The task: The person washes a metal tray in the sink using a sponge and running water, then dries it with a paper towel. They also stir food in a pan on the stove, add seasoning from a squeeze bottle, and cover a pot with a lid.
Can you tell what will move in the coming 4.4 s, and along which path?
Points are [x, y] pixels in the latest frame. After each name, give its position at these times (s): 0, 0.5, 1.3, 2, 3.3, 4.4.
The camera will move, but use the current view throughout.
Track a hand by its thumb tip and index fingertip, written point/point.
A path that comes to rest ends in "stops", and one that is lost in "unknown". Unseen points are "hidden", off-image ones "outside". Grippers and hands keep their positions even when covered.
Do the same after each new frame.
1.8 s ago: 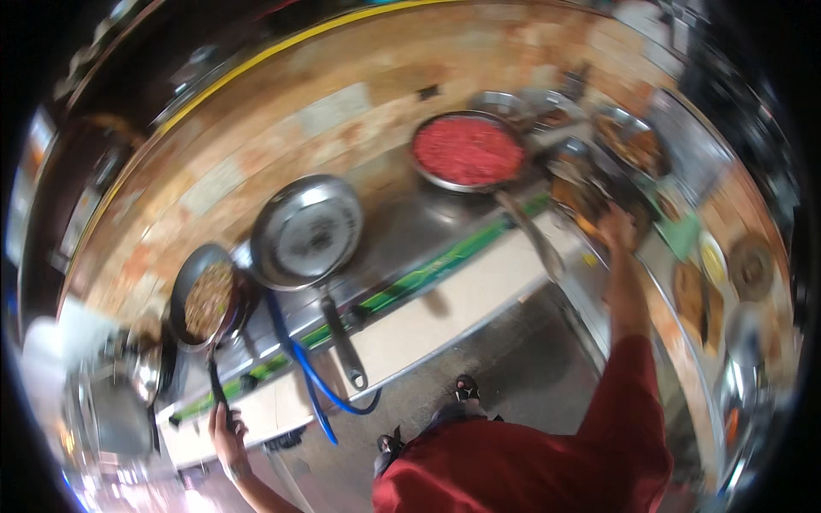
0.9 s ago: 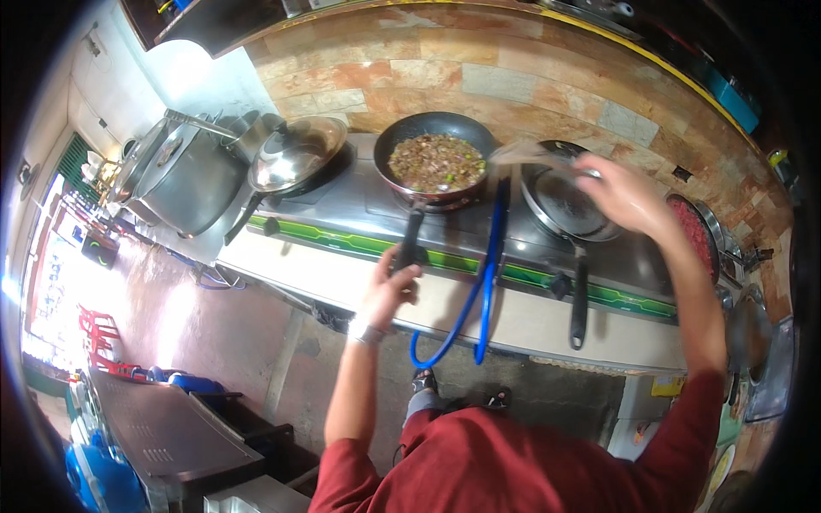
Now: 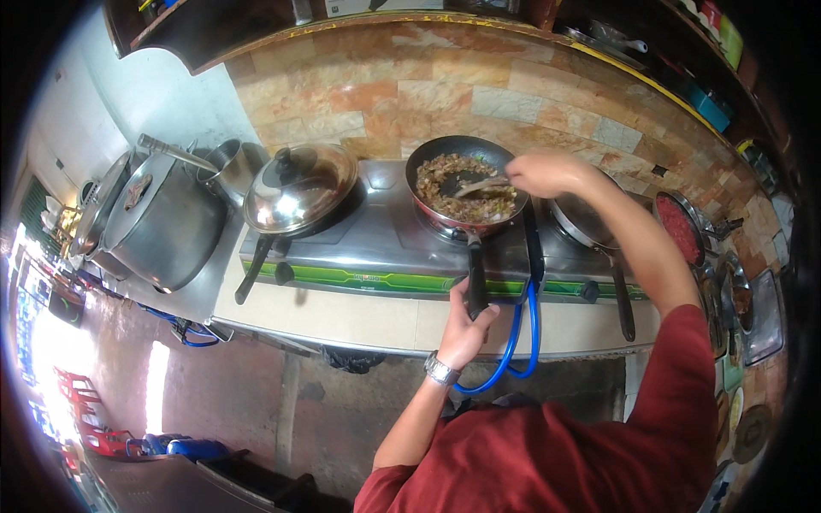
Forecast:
wooden spatula: [485, 185] [490, 160] [513, 205] [728, 312] hidden hidden
left hand: [494, 308]/[475, 281] [500, 305]/[481, 279] [490, 305]/[473, 281] [438, 299]/[425, 284] [440, 321]/[413, 302] [444, 361]/[430, 341]
right hand: [522, 182]/[522, 182] [508, 172]/[509, 174] [544, 240]/[547, 239] [722, 320]/[725, 322] unknown

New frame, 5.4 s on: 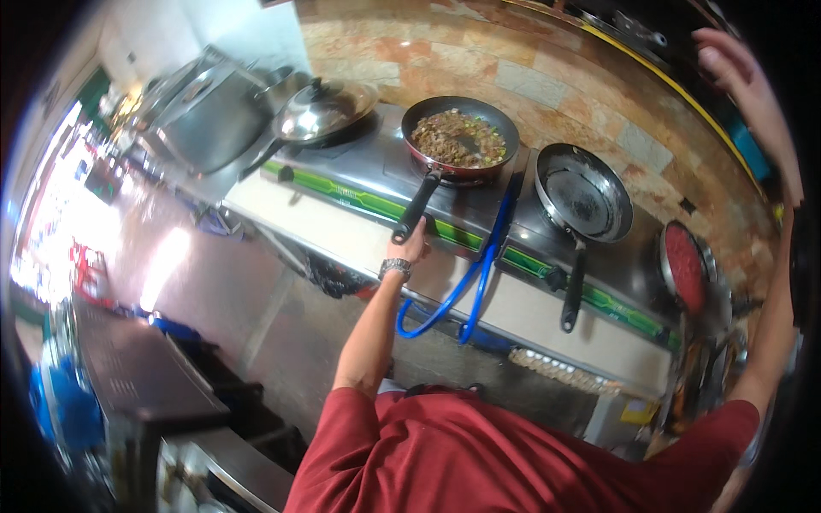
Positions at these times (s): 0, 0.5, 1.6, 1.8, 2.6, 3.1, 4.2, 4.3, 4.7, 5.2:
red frying pan with black handle: [460, 139] [466, 139] [469, 152] [471, 121] [478, 120] [475, 121] [460, 130] [465, 135] [470, 145] [469, 144]
left hand: [422, 223]/[424, 241] [410, 252]/[413, 265] [313, 322]/[316, 323] [314, 313]/[318, 314] [318, 326]/[321, 328] [319, 318]/[323, 320] [308, 339]/[311, 338] [311, 341]/[314, 341] [310, 348]/[313, 347] [309, 347]/[314, 346]
right hand: [702, 62]/[693, 41] [424, 201]/[423, 212] [425, 225]/[426, 224] [441, 166]/[447, 174] [444, 184]/[445, 191] [445, 175]/[448, 181] [431, 174]/[434, 179] [439, 173]/[444, 182] [435, 211]/[435, 205] [430, 218]/[432, 209]

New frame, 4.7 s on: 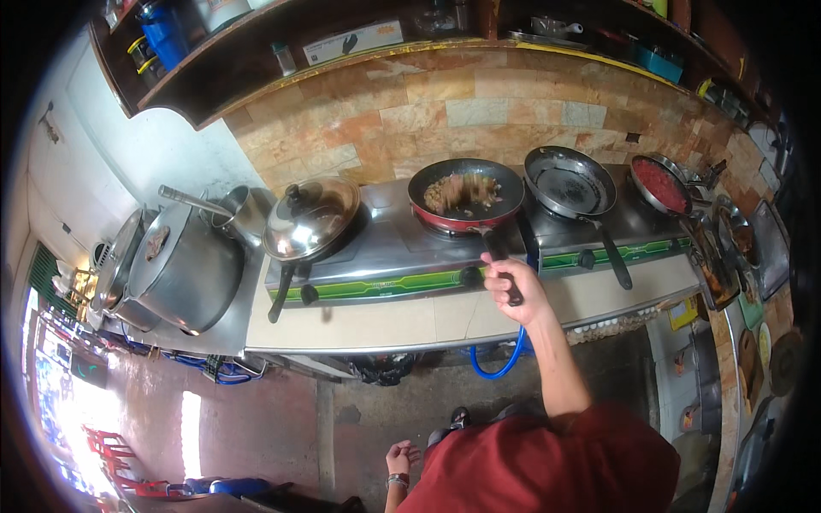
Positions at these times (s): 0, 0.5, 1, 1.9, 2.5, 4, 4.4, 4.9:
domed steel lid with black knob: [310, 218] [310, 218] [310, 218] [310, 218] [310, 218] [316, 195] [326, 200] [294, 203]
left hand: [402, 443]/[404, 440] [400, 443]/[403, 439] [399, 428]/[403, 424] [400, 444]/[404, 440] [404, 392]/[404, 388] [319, 183]/[310, 178] [324, 177]/[320, 172] [298, 188]/[295, 176]
right hand: [494, 265]/[488, 259] [481, 273]/[476, 265] [479, 261]/[478, 266] [475, 267]/[471, 268] [483, 277]/[478, 275] [515, 293]/[507, 299] [504, 305]/[508, 309] [503, 305]/[505, 306]

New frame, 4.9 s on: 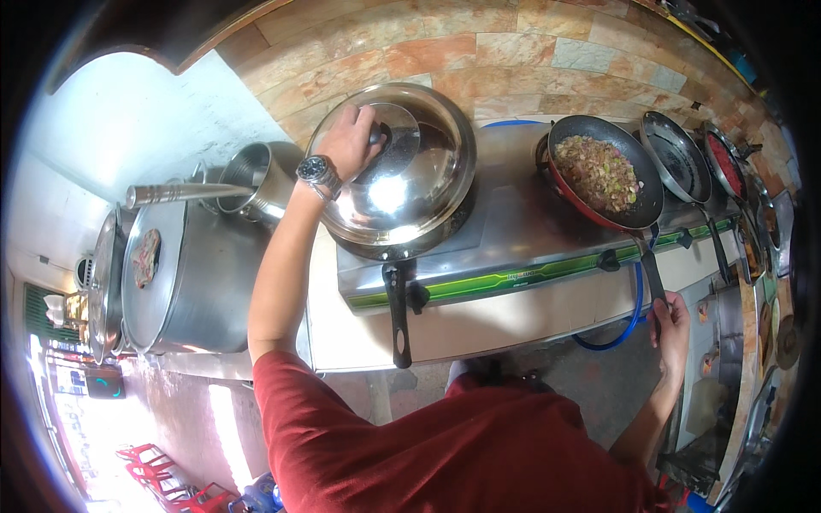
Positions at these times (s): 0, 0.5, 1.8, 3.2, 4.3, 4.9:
red frying pan with black handle: [603, 173] [606, 176] [631, 164] [622, 138] [596, 152] [601, 161]
domed steel lid with black knob: [391, 163] [404, 188] stops
left hand: [381, 137]/[374, 118] [391, 158]/[387, 139] [562, 384]/[556, 365] [477, 430]/[477, 425] [492, 427]/[493, 424] [506, 422]/[500, 418]
right hand: [659, 301]/[657, 299] [652, 303]/[653, 293] [669, 282]/[662, 269] [673, 245]/[669, 237] [642, 238]/[628, 232] [647, 246]/[632, 239]

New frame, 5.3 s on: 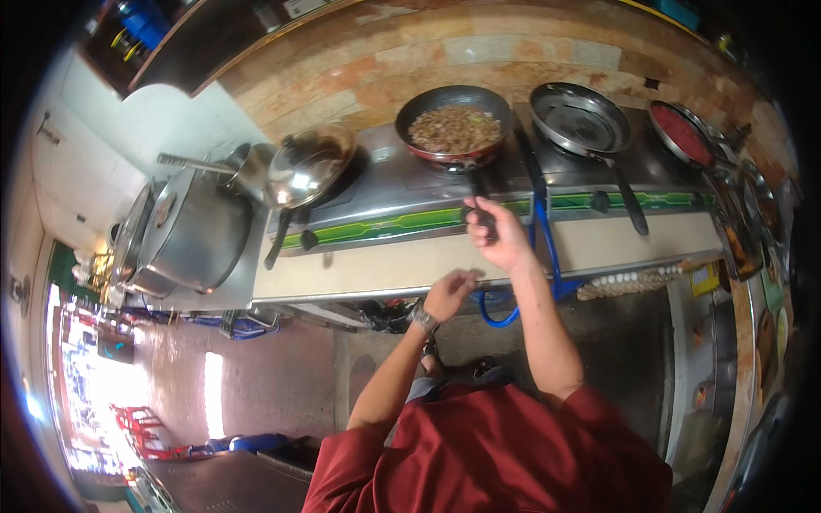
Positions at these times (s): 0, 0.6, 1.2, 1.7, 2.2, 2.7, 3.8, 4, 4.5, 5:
left hand: [470, 284]/[470, 280] [473, 219]/[476, 237] [463, 216]/[471, 229] [460, 206]/[464, 228] [465, 214]/[446, 203] [597, 409]/[585, 404] unknown
right hand: [480, 200]/[473, 203] [532, 278]/[508, 286] [517, 335]/[515, 336] [525, 415]/[522, 414] [509, 473]/[511, 469] [577, 470]/[574, 469] outside outside unknown

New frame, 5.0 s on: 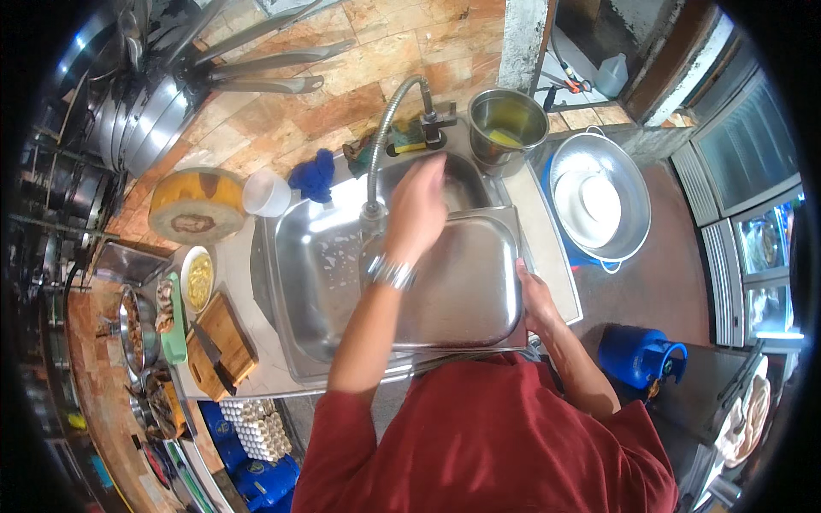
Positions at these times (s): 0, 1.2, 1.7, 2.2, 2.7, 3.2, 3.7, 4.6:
rectangular metal tray: [443, 280] [443, 265] [328, 276] [275, 281] [286, 297] [303, 277] [309, 294] [297, 271]
left hand: [431, 177]/[433, 160] [367, 241]/[380, 242] [276, 283]/[286, 282] [280, 314]/[282, 320] [266, 328]/[262, 314] [408, 302]/[392, 287] [265, 277]/[278, 259] [276, 270]/[298, 232]
right hand: [519, 262]/[503, 276] [525, 246]/[507, 251] [385, 241]/[399, 230] [424, 171]/[422, 179] [428, 103]/[436, 108] [364, 272]/[370, 216] [416, 301]/[371, 272] [406, 295]/[374, 265]

